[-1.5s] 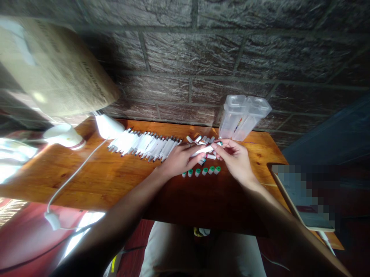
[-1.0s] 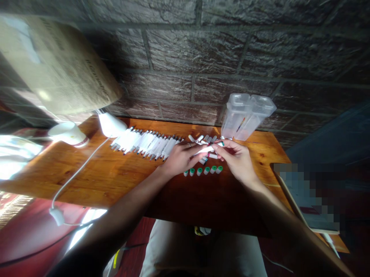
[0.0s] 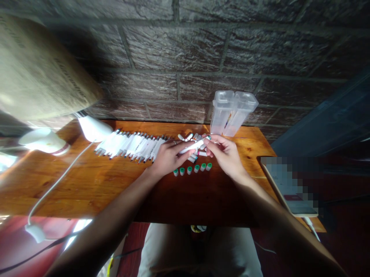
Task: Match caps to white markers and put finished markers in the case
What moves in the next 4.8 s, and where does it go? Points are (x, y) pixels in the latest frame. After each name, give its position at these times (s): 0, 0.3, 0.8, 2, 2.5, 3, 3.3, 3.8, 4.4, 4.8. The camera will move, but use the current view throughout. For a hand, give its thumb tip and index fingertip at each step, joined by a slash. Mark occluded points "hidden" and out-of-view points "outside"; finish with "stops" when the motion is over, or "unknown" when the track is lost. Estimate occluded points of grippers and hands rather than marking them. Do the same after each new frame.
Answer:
white marker: (191, 148) (190, 144) (173, 130) (179, 132) (180, 134) (178, 133) (178, 133) (176, 134) (167, 126) (169, 127)
white cap with teal top: (206, 139) (222, 131) (218, 161) (199, 144) (200, 146) (198, 148) (198, 148) (197, 148) (221, 151) (220, 165)
left hand: (192, 152)/(196, 143) (191, 149)/(193, 140) (172, 127)/(177, 128) (185, 138)/(183, 130) (187, 140)/(183, 132) (188, 141)/(184, 134) (189, 142)/(184, 135) (189, 142)/(182, 137) (171, 125)/(168, 128) (174, 128)/(171, 129)
right hand: (205, 140)/(202, 139) (221, 131)/(217, 131) (219, 165)/(213, 162) (198, 145)/(197, 140) (201, 144)/(196, 147) (199, 145)/(195, 151) (199, 146)/(195, 151) (198, 146)/(194, 150) (217, 157)/(215, 153) (220, 171)/(215, 167)

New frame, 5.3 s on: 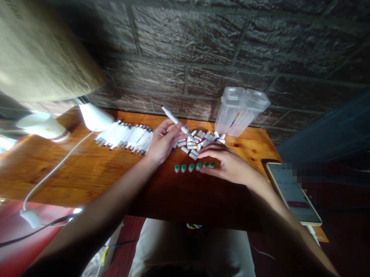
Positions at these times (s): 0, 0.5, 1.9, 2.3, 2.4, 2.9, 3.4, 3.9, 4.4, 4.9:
white marker: (177, 123) (177, 122) (184, 129) (184, 129) (183, 128) (186, 130) (178, 128) (184, 131) (191, 133) (190, 131)
white cap with green top: (199, 166) (205, 159) (201, 142) (201, 143) (200, 142) (202, 143) (190, 144) (195, 149) (210, 158) (212, 160)
left hand: (183, 124)/(179, 124) (184, 124)/(182, 124) (192, 136)/(190, 128) (191, 137)/(190, 130) (192, 137)/(191, 130) (193, 138)/(192, 131) (183, 126)/(179, 130) (188, 130)/(185, 131) (198, 142)/(202, 136) (194, 137)/(197, 133)
right hand: (203, 169)/(198, 159) (202, 162)/(198, 157) (204, 144)/(202, 138) (204, 145)/(201, 139) (204, 145)/(201, 140) (204, 146)/(199, 142) (205, 141)/(197, 149) (202, 145)/(193, 158) (201, 147)/(196, 151) (203, 147)/(193, 148)

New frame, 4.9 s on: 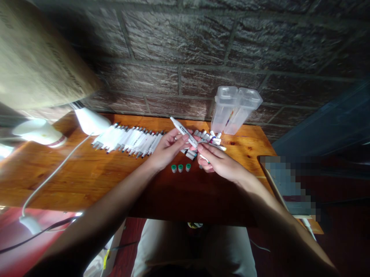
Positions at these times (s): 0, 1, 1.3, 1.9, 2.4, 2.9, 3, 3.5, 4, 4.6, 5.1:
white marker: (184, 132) (173, 125) (173, 125) (173, 126) (178, 129) (178, 130) (177, 130) (176, 129) (176, 130) (162, 120) (165, 122)
white cap with green top: (204, 158) (196, 166) stops
white cap with green top: (201, 164) (201, 164) (201, 164) (203, 139) (198, 140) (196, 141) (196, 141) (194, 142) (195, 142) (201, 140) (205, 159)
left hand: (187, 137)/(191, 133) (176, 124)/(177, 126) (176, 124)/(176, 126) (178, 128)/(179, 125) (185, 134)/(184, 127) (185, 135)/(184, 129) (185, 136)/(184, 130) (186, 136)/(185, 130) (184, 135)/(184, 129) (170, 122)/(169, 119) (172, 122)/(171, 124)
right hand: (197, 147)/(188, 148) (197, 168)/(189, 157) (203, 167)/(195, 157) (203, 144)/(206, 136) (201, 144)/(200, 137) (199, 144)/(198, 138) (200, 144)/(198, 139) (200, 145)/(198, 139) (200, 144)/(198, 139) (204, 143)/(203, 140) (206, 163)/(199, 161)

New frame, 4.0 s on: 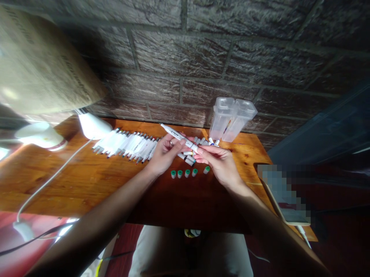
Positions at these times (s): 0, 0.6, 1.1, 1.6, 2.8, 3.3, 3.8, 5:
white marker: (177, 137) (164, 127) (167, 129) (170, 131) (173, 133) (174, 133) (178, 137) (179, 138)
white cap with green top: (195, 172) (195, 172) (195, 172) (195, 172) (210, 147) (200, 146) (197, 148) (193, 150)
white cap with green top: (195, 149) (201, 147) (205, 165) (201, 170) stops
left hand: (186, 142)/(185, 137) (172, 130)/(171, 127) (174, 130)/(173, 131) (176, 131)/(175, 132) (179, 134)/(179, 133) (180, 135)/(181, 133) (185, 141)/(185, 135) (186, 145)/(188, 139)
right hand: (200, 151)/(198, 146) (204, 151)/(203, 147) (205, 169)/(199, 167) (202, 172)/(197, 171) (208, 150)/(210, 147) (201, 151)/(200, 145) (198, 153)/(197, 146) (197, 153)/(194, 150)

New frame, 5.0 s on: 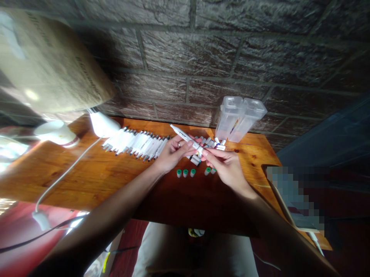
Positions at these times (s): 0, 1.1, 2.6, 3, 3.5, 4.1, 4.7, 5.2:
left hand: (192, 144)/(195, 139) (192, 141)/(192, 137) (187, 138)/(187, 126) (187, 137)/(189, 133) (190, 140)/(190, 138) (184, 133)/(186, 136) (194, 144)/(194, 134) (190, 139)/(188, 137)
right hand: (204, 153)/(200, 150) (205, 151)/(203, 146) (204, 152)/(203, 145) (201, 154)/(199, 148) (200, 155)/(198, 152) (202, 154)/(199, 158) (204, 153)/(202, 147) (210, 149)/(207, 152)

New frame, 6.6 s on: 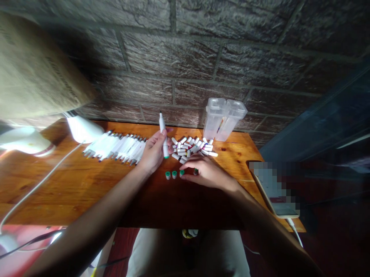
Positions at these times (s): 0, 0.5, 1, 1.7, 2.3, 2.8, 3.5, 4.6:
white marker: (164, 135) (169, 138) (169, 138) (176, 147) (182, 152) (182, 153) (184, 151) (175, 142)
white cap with green top: (166, 154) (179, 156) (181, 154) hidden hidden hidden hidden hidden
white cap with green top: (195, 172) (195, 172) (196, 169) (214, 137) (200, 145) (199, 148) (204, 147) (197, 170)
left hand: (167, 131)/(173, 131) (173, 137)/(175, 137) (173, 136)/(174, 137) (182, 148)/(181, 157) (186, 156)/(191, 150) (185, 157)/(188, 148) (185, 155)/(189, 147) (177, 145)/(178, 138)
right hand: (182, 177)/(179, 172) (189, 165)/(187, 160) (194, 172)/(191, 170) (211, 139)/(213, 134) (197, 149)/(199, 143) (195, 153)/(198, 147) (201, 150)/(203, 145) (190, 176)/(186, 166)

